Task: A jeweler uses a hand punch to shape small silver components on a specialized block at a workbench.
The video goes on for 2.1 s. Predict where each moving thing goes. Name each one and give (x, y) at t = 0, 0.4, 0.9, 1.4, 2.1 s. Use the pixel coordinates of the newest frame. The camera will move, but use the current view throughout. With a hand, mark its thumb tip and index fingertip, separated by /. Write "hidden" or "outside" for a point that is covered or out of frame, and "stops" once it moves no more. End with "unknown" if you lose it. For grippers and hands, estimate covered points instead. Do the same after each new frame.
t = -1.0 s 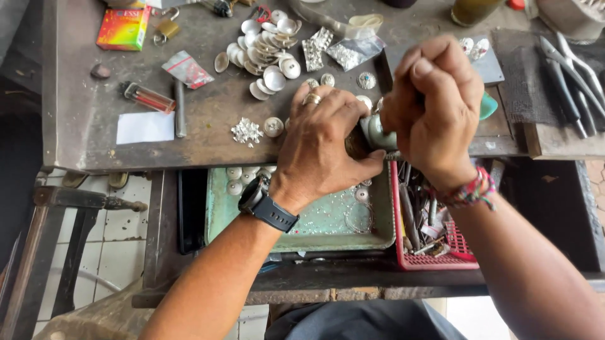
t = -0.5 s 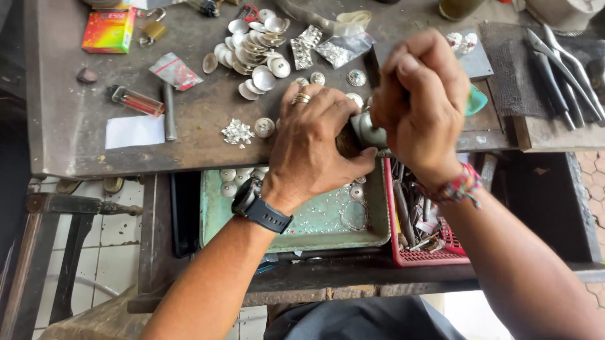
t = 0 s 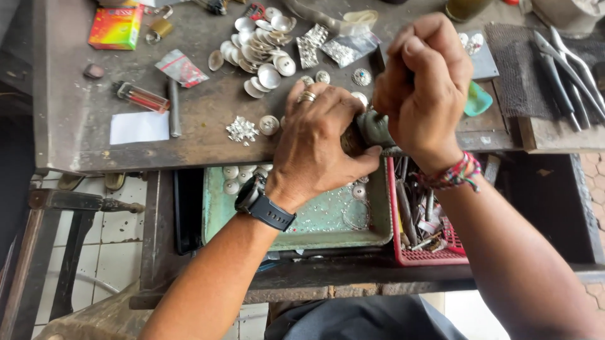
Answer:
metal hand punch: (384, 113) (384, 119) (385, 116) (387, 119) (509, 80)
left hand: (379, 150)/(362, 115) (379, 151)/(361, 118) (380, 150)/(361, 117) (381, 151)/(364, 115) (384, 150)/(374, 110)
right hand: (412, 42)/(401, 52) (410, 57)/(399, 69) (416, 47)/(409, 60) (419, 55)/(406, 66) (599, 19)/(553, 36)

